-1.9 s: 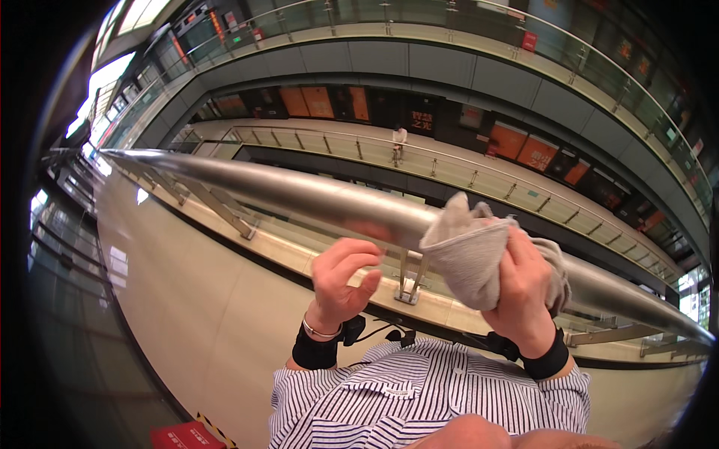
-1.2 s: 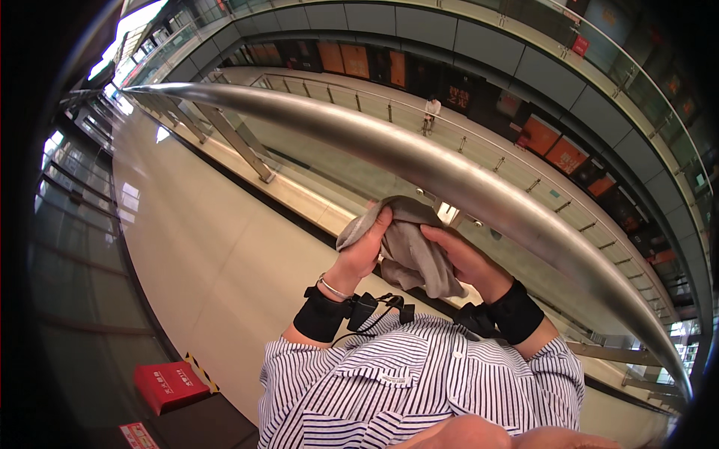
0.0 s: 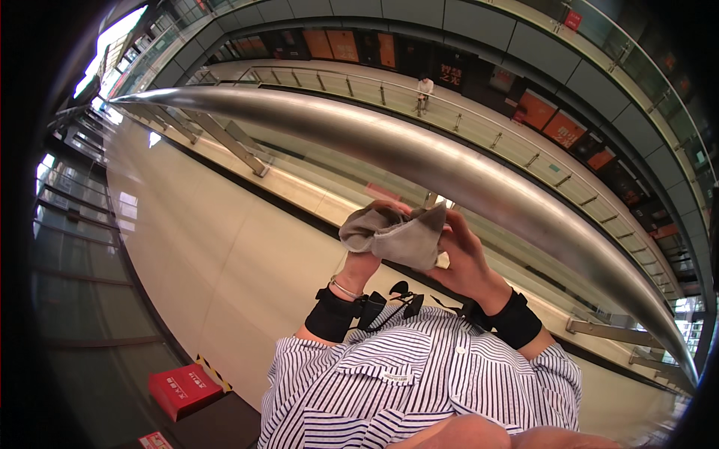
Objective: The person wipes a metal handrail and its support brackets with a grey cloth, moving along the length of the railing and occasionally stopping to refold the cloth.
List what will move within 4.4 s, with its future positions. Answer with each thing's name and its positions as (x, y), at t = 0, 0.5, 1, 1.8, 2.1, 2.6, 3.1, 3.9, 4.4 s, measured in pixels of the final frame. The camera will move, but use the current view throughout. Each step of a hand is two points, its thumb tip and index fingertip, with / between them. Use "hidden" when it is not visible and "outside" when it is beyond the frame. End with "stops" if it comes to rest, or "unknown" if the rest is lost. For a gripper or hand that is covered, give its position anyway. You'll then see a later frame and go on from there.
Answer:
grey cloth: (398, 233) (382, 233) (384, 235) (414, 239) (423, 240) (432, 238) (444, 239) (443, 254) (438, 254)
left hand: (403, 222)/(403, 212) (378, 215)/(386, 208) (374, 212)/(386, 206) (386, 233)/(394, 221) (386, 233)/(391, 222) (384, 231)/(392, 229) (387, 243)/(383, 239) (431, 262)/(438, 253) (420, 245)/(414, 239)
right hand: (420, 265)/(426, 235) (426, 260)/(426, 242) (428, 272)/(431, 257) (451, 238)/(444, 234) (470, 220)/(466, 216) (478, 218)/(480, 235) (494, 217)/(495, 208) (464, 246)/(467, 239) (456, 260)/(460, 239)

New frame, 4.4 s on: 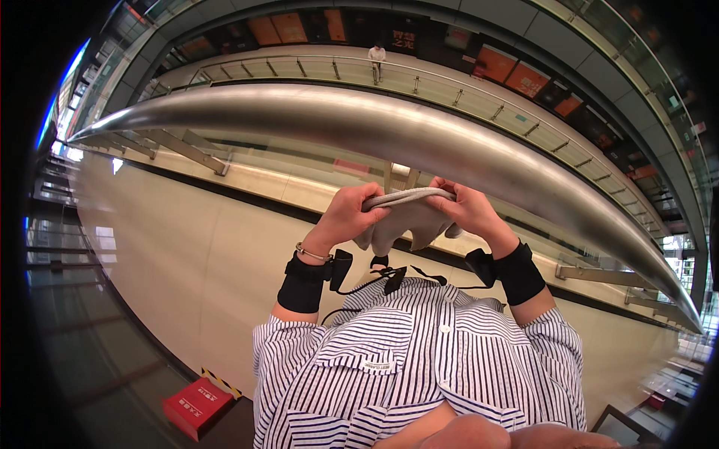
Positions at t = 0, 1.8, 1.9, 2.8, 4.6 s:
grey cloth: (407, 218) (411, 215) (412, 215) (417, 225) (396, 202)
left hand: (387, 211)/(380, 206) (382, 187)/(391, 189) (383, 187)/(392, 189) (421, 200)/(423, 177) (376, 161)/(374, 164)
right hand: (426, 221)/(428, 198) (465, 234)/(466, 221) (467, 229)/(468, 219) (437, 206)/(433, 197) (438, 207)/(436, 202)

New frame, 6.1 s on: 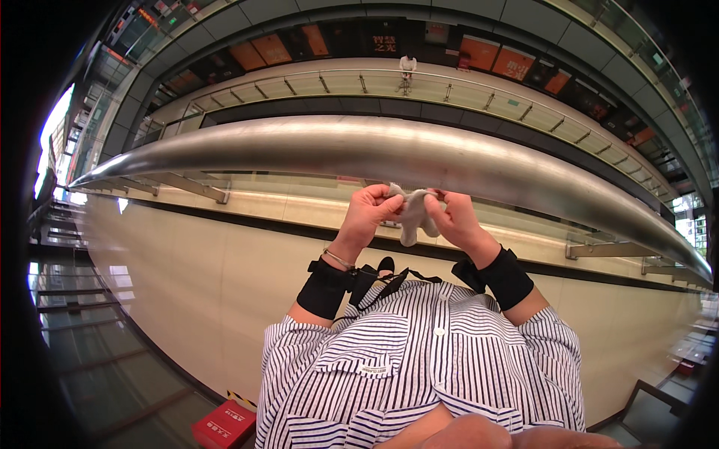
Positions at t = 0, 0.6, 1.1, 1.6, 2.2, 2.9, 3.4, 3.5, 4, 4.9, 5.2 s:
grey cloth: (415, 213) (430, 220) (431, 217) (397, 233) (398, 231) (397, 230) (417, 224) (419, 226) (441, 228) (451, 242) (456, 233)
left hand: (398, 200)/(403, 195) (414, 216)/(418, 209) (394, 209)/(398, 198) (374, 236)/(383, 220) (372, 244)/(382, 230) (357, 215)/(355, 200) (365, 208)/(365, 198) (369, 208)/(368, 200) (388, 221)/(382, 216) (404, 217)/(410, 215) (402, 210)/(400, 210)
right hand: (427, 203)/(427, 200) (480, 178)/(464, 171) (473, 206)/(470, 200) (424, 237)/(426, 236) (411, 238)/(408, 229) (439, 250)/(439, 242) (473, 219)/(469, 219) (476, 220)/(474, 221) (491, 220)/(496, 222) (503, 228)/(507, 234) (501, 254)/(507, 236)

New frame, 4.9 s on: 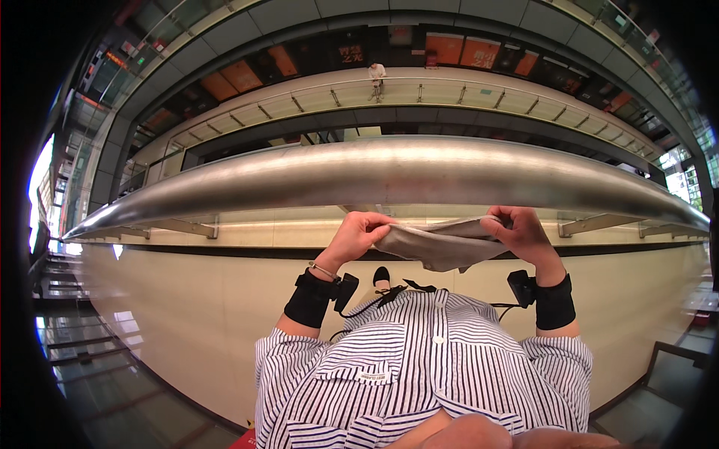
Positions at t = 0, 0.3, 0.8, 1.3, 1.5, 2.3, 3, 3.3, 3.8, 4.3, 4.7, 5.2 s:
grey cloth: (438, 244) (441, 234) (435, 230) (456, 212) (465, 217) (453, 249) (470, 229) (467, 246) (477, 226) (475, 236) (489, 254) (624, 255)
left hand: (389, 227)/(394, 224) (385, 220)/(384, 220) (389, 215)/(388, 209) (393, 199)/(390, 193) (401, 196)/(399, 191) (414, 193)/(423, 192) (437, 222)/(448, 200) (441, 227)/(447, 210) (435, 205)/(434, 200) (486, 213)/(487, 226) (496, 249)/(511, 243) (487, 296)/(515, 277)
right hand: (488, 221)/(493, 226) (489, 246)/(493, 227) (505, 231)/(508, 224) (516, 211)/(517, 206) (519, 210)/(522, 205) (492, 252)/(489, 245) (507, 243)/(511, 230) (512, 242)/(521, 228) (518, 238)/(525, 235) (475, 246)/(480, 235) (511, 275)/(510, 245) (604, 279)/(621, 257)

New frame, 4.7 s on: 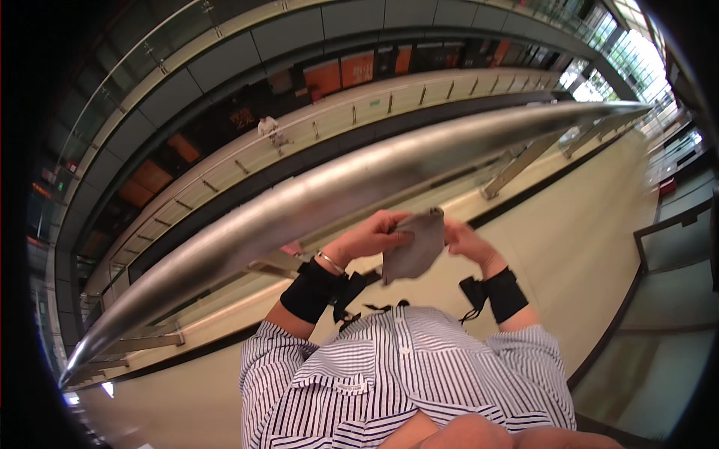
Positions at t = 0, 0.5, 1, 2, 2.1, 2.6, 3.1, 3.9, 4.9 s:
grey cloth: (413, 245) (528, 177) (523, 117) (464, 128) (477, 125) (501, 110) (592, 126) (573, 101) (582, 98)
left hand: (413, 238)/(426, 225) (408, 280)/(421, 252) (298, 221)/(275, 201) (267, 217)/(250, 214) (258, 221)/(241, 219) (259, 211)/(239, 197) (506, 150)/(477, 109) (492, 154)/(439, 122) (547, 109)/(532, 105)
right hand: (445, 252)/(432, 228) (521, 208)/(527, 181) (519, 111)/(519, 109) (469, 139)/(471, 119) (488, 129)/(487, 116) (504, 116)/(503, 113) (594, 119)/(589, 118) (564, 111)/(566, 105) (581, 99)/(581, 103)

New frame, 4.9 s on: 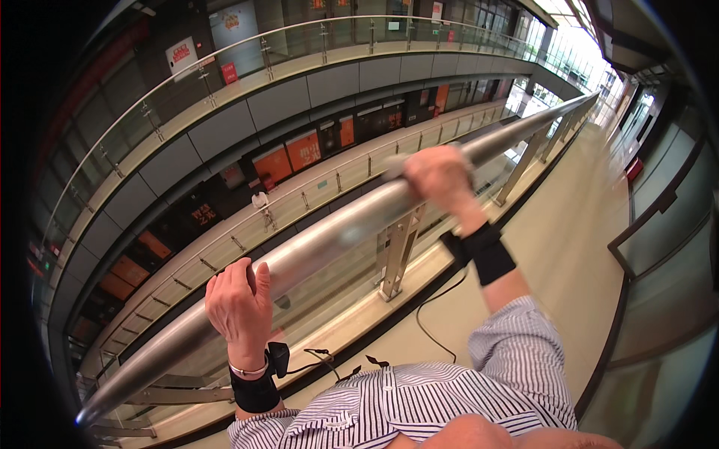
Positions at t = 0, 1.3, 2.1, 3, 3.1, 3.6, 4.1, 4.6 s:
grey cloth: (416, 166) (462, 147) (440, 203) (430, 221) (423, 221) (435, 209) (369, 272) (355, 211)
left hand: (262, 265)/(248, 267) (256, 268)/(242, 267) (258, 265)/(247, 264) (265, 267)/(252, 264) (273, 260)/(261, 258) (276, 257)/(262, 255) (274, 259)/(260, 256) (263, 289)/(247, 261)
right hand: (411, 171)/(418, 176) (462, 154)/(468, 142) (444, 201)/(438, 187) (440, 206)/(425, 203) (423, 219)/(425, 207) (431, 196)/(418, 188) (396, 241)/(369, 255) (357, 216)/(358, 209)

